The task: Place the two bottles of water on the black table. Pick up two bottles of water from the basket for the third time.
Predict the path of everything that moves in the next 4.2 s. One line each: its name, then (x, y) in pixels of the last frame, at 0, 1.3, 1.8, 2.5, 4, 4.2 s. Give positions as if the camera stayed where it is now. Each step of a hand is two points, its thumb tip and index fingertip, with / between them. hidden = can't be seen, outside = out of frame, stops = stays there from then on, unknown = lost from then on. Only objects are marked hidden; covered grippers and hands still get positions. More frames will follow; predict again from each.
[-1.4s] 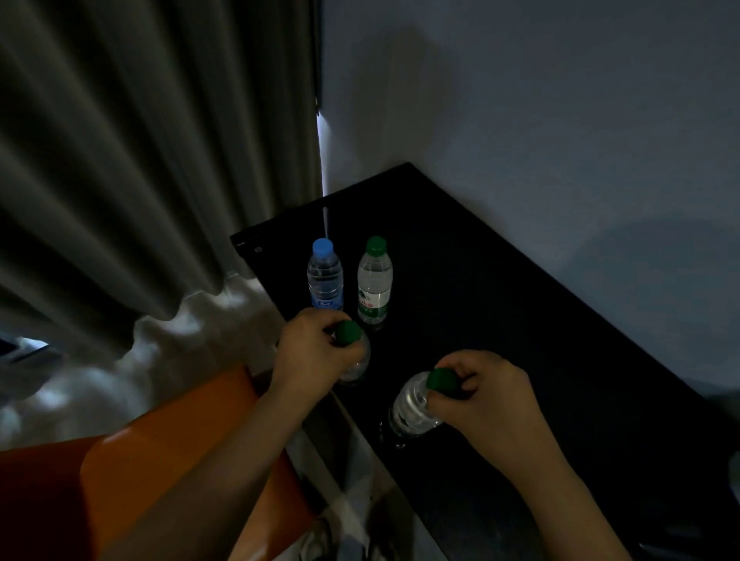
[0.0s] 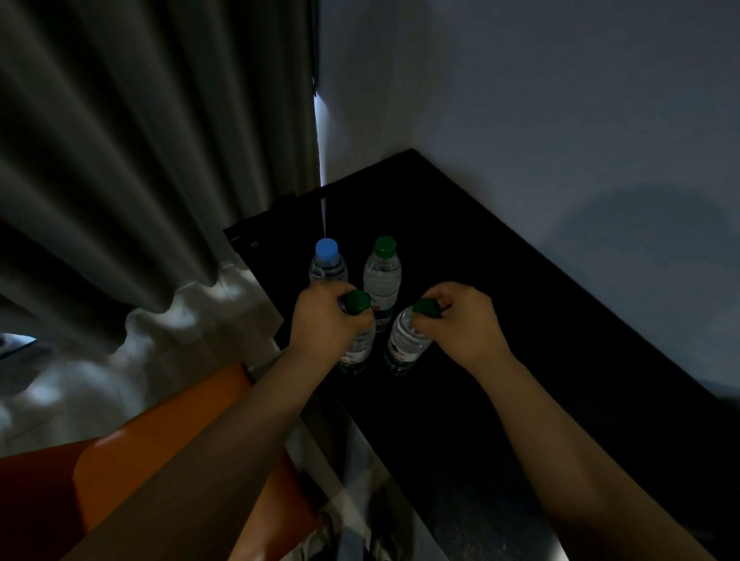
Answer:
left hand: (366, 309)/(362, 302) (427, 396)/(427, 366) outside unknown
right hand: (416, 318)/(421, 309) (496, 453)/(505, 423) outside unknown

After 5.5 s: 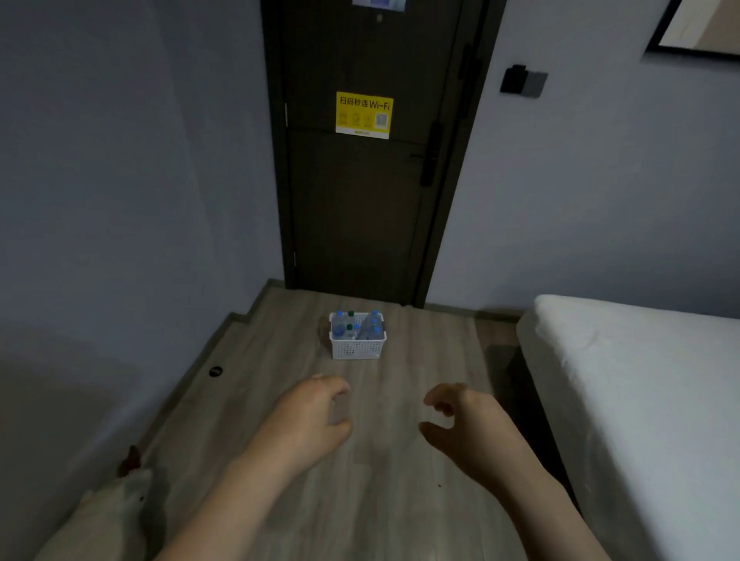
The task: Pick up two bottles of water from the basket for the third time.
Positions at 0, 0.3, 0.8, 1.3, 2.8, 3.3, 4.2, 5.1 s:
green-capped water bottle: (349, 333) (349, 333) (349, 333) (349, 333) (349, 333) (351, 333) (345, 330) (351, 295)
green-capped water bottle: (350, 318) (350, 318) (350, 318) (350, 318) (350, 318) (350, 318) (350, 319) (363, 284)
left hand: (354, 414)/(356, 383) (343, 328)/(344, 310) (354, 265)/(353, 257) (357, 244)/(354, 241) (350, 329)/(348, 324) (355, 328)/(352, 327) (346, 322)/(346, 319) (353, 277)/(353, 280)
right hand: (416, 422)/(417, 391) (395, 332)/(398, 317) (396, 269)/(397, 262) (394, 243)/(393, 238) (359, 315)/(359, 309) (354, 315)/(355, 308) (350, 315)/(349, 313) (367, 270)/(365, 272)

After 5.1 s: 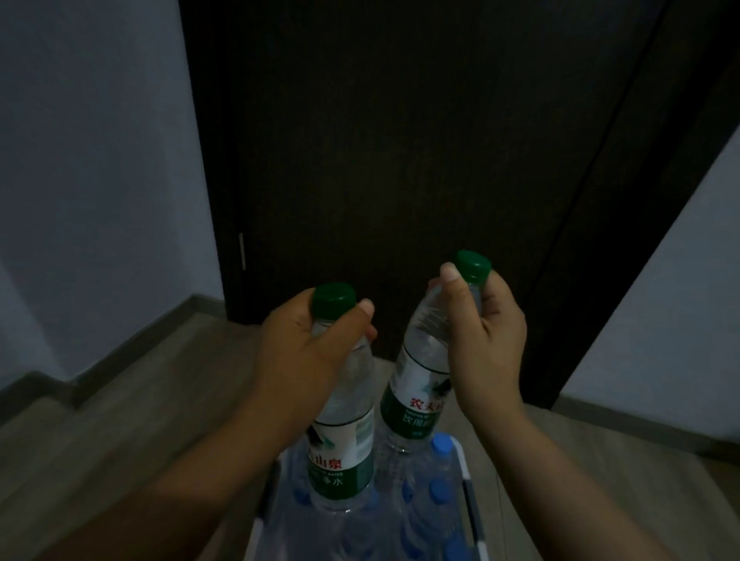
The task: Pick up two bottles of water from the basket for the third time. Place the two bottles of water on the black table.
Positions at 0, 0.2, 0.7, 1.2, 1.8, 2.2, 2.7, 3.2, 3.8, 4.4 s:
green-capped water bottle: (341, 411) (361, 213) hidden hidden hidden hidden hidden hidden hidden hidden
green-capped water bottle: (429, 359) (477, 155) hidden hidden hidden hidden hidden hidden hidden hidden
left hand: (362, 303)/(364, 323) (387, 91)/(385, 134) unknown
right hand: (451, 270)/(437, 282) (490, 55)/(471, 94) unknown

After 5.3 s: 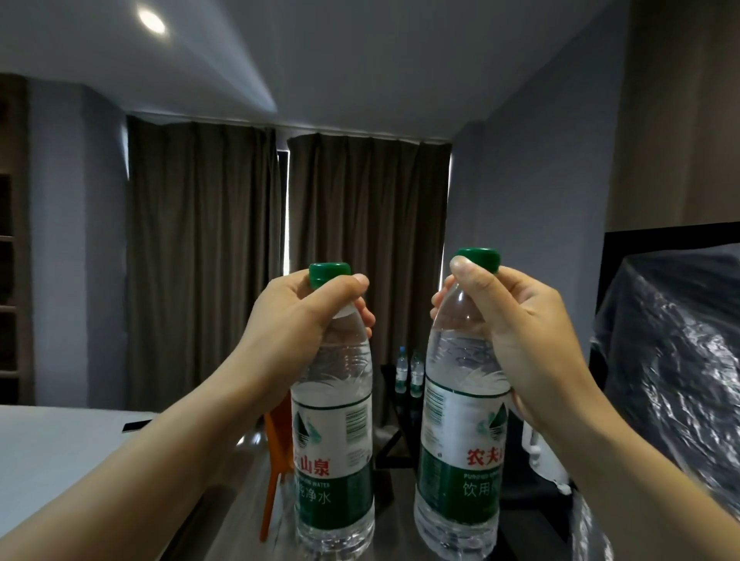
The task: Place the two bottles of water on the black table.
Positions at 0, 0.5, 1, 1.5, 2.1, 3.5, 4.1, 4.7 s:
green-capped water bottle: (333, 416) (306, 324) (319, 308) (323, 298) (355, 298) (406, 359) (408, 367) (409, 368)
green-capped water bottle: (465, 407) (363, 320) (353, 304) (348, 298) (369, 295) (416, 335) (417, 348) (419, 361)
left hand: (364, 280)/(368, 304) (324, 265)/(328, 280) (332, 271)/(333, 282) (335, 271)/(336, 280) (367, 279)/(369, 284) (413, 355)/(411, 357) (414, 365)/(414, 363) (414, 366)/(414, 365)
right hand: (456, 265)/(441, 299) (366, 259)/(362, 274) (355, 266)/(355, 278) (354, 270)/(353, 279) (379, 276)/(378, 282) (420, 337)/(420, 335) (421, 351)/(422, 349) (422, 363)/(423, 360)

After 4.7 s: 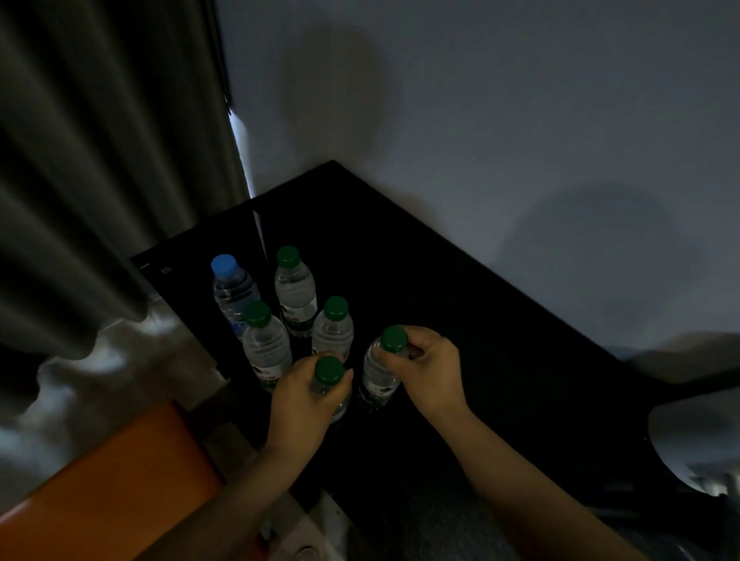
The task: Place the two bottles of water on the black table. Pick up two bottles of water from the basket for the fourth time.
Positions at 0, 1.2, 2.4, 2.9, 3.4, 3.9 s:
left hand: (348, 373)/(344, 362) (349, 370)/(344, 360) outside unknown
right hand: (377, 352)/(380, 343) (425, 444)/(428, 418) outside unknown

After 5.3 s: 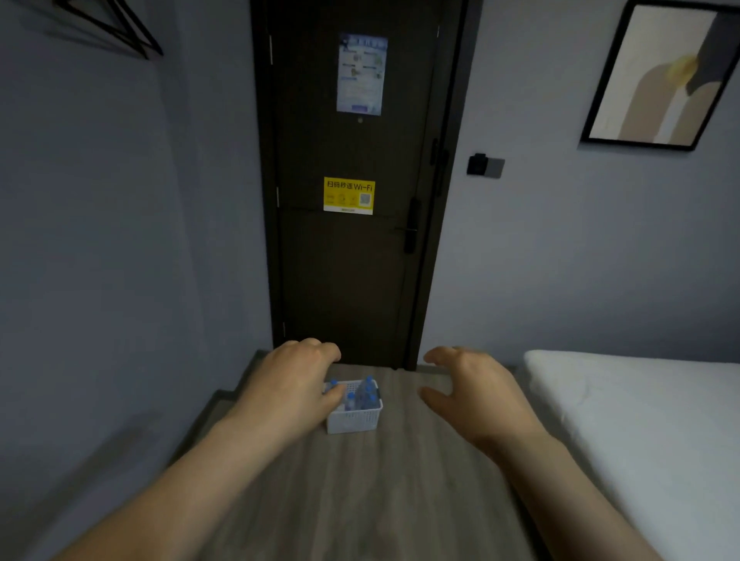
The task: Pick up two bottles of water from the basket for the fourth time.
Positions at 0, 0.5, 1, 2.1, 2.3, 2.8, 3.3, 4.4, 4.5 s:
left hand: (354, 376)/(352, 349) (353, 300)/(350, 290) (333, 284)/(331, 279) (357, 307)/(353, 308) (356, 321)/(352, 321) (353, 361)/(350, 361) (355, 386)/(354, 382) (345, 392)/(345, 388) (344, 392)/(344, 387)
right hand: (415, 384)/(416, 347) (387, 310)/(387, 293) (363, 288)/(365, 282) (381, 300)/(381, 298) (378, 311)/(378, 311) (368, 354)/(369, 352) (367, 385)/(367, 379) (366, 391)/(365, 387) (366, 391)/(365, 387)

